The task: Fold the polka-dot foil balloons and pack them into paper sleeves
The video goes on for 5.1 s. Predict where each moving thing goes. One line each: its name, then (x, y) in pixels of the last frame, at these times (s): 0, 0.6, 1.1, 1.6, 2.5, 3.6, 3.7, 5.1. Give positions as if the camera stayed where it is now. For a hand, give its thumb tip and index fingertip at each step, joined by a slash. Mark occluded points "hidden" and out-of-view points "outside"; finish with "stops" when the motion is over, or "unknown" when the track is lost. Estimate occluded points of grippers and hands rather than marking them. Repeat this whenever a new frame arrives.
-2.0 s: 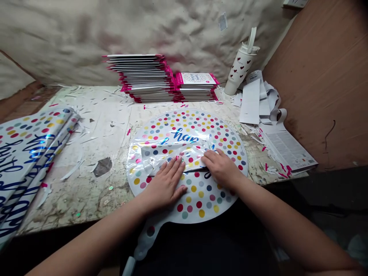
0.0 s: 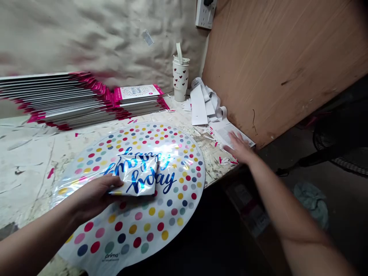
polka-dot foil balloon: (135, 178) (87, 179) (184, 148) (178, 154) (177, 178) hidden hidden hidden
white and pink paper sleeve: (233, 136) (172, 176) (168, 188) (144, 212) (147, 220) (100, 192) (132, 214) (143, 202)
left hand: (127, 184)/(124, 179) (73, 193)/(80, 180) (167, 203)/(169, 181) (146, 199)/(154, 196) (164, 189)/(165, 186) (117, 183)/(109, 153) (123, 191)/(124, 198) (138, 198)/(144, 211)
right hand: (222, 152)/(225, 138) (164, 215)/(159, 196) (189, 155)/(191, 155) (183, 158)/(186, 157) (171, 173)/(175, 173) (152, 165)/(154, 149) (161, 147)/(164, 156) (173, 179)/(168, 181)

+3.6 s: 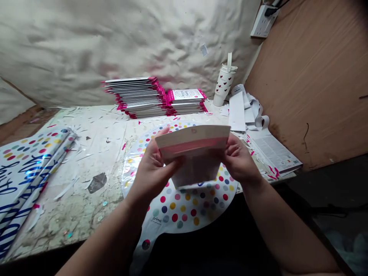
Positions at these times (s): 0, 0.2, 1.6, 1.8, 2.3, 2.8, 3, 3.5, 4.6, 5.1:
white and pink paper sleeve: (194, 157) (200, 182) (200, 178) (205, 186) (194, 176) (183, 174) (182, 174) (181, 168) (186, 175) (211, 141)
left hand: (184, 159)/(178, 136) (182, 167)/(181, 173) (187, 177)/(189, 189) (196, 181)/(197, 195) (178, 176)/(181, 186) (165, 198)/(171, 185) (174, 209)/(181, 199) (167, 193)/(174, 188) (174, 185)/(176, 188) (170, 166)/(173, 147)
right hand: (211, 151)/(210, 140) (211, 141)/(211, 149) (217, 170)/(212, 171) (203, 179)/(199, 182) (245, 158)/(242, 154) (202, 184)/(190, 176) (201, 203)/(193, 197) (199, 201)/(189, 189) (188, 189)/(189, 191) (211, 152)/(207, 146)

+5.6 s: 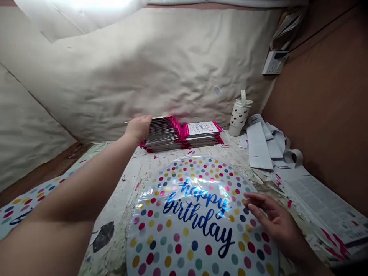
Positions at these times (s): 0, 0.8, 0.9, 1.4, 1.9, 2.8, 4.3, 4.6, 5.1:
polka-dot foil balloon: (198, 215) (202, 221) (201, 224) (202, 228) (202, 227) (196, 192) (197, 193) (196, 188) (193, 193)
left hand: (147, 124)/(151, 118) outside outside outside outside/(163, 247) (155, 196)/(152, 191) (214, 242)/(202, 206) unknown
right hand: (251, 208)/(246, 195) outside outside outside outside (243, 188)/(249, 195) (254, 197)/(254, 189) (247, 214)/(255, 197) (217, 190)/(231, 175)

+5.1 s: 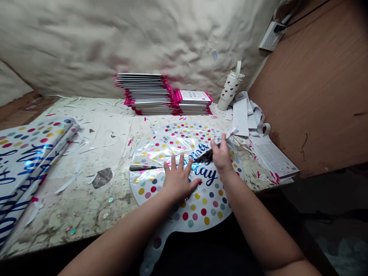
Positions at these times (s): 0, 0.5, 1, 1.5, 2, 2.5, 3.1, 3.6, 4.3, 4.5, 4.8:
polka-dot foil balloon: (184, 147) (166, 146) (165, 145) (230, 100) (181, 178) (184, 176) (185, 180) (190, 177) (198, 164) (197, 163) (195, 162)
left hand: (201, 179)/(192, 159) (185, 185)/(181, 185) (143, 165)/(146, 165) (157, 175)/(154, 162) (141, 147)/(149, 156) (159, 122)/(177, 138) (180, 146)/(183, 136) (185, 149)/(186, 139) (194, 168)/(194, 151) (194, 169)/(192, 146) (213, 179)/(216, 163)
right hand: (207, 142)/(218, 133) (150, 181)/(144, 167) (158, 166)/(155, 161) (241, 125)/(238, 119) (204, 194)/(191, 187) (204, 193)/(191, 187) (205, 190)/(193, 188) (215, 188)/(202, 182) (225, 130)/(227, 134) (222, 133)/(224, 135) (222, 126)/(224, 127)

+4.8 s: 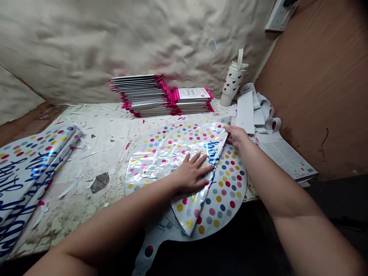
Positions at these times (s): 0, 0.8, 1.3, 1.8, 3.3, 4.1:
polka-dot foil balloon: (193, 165) (184, 183) (187, 181) (185, 182) (178, 174) (175, 175)
left hand: (211, 184)/(215, 167) (187, 174)/(197, 165) (201, 174)/(202, 154) (214, 174)/(220, 161) (158, 171)/(161, 157) unknown
right hand: (223, 125)/(224, 126) (206, 210)/(194, 209) (217, 158)/(212, 159) (229, 183)/(232, 175) (204, 162)/(207, 170) (201, 189)/(199, 168)

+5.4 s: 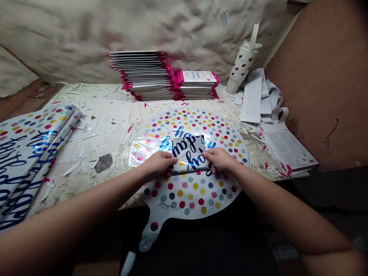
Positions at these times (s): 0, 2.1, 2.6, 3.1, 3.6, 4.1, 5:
polka-dot foil balloon: (189, 153) (236, 139) (224, 143) (228, 159) (225, 161) (218, 135) hidden
white and pink paper sleeve: (288, 147) (217, 170) (204, 183) (191, 196) (194, 192) (212, 142) (216, 185)
left hand: (181, 161)/(174, 166) (226, 187)/(236, 173) unknown
right hand: (203, 153)/(205, 162) (238, 146)/(240, 146) (227, 148)/(229, 147) (232, 165)/(227, 162) (218, 154)/(220, 154) (229, 152)/(224, 144) (221, 138)/(218, 143)

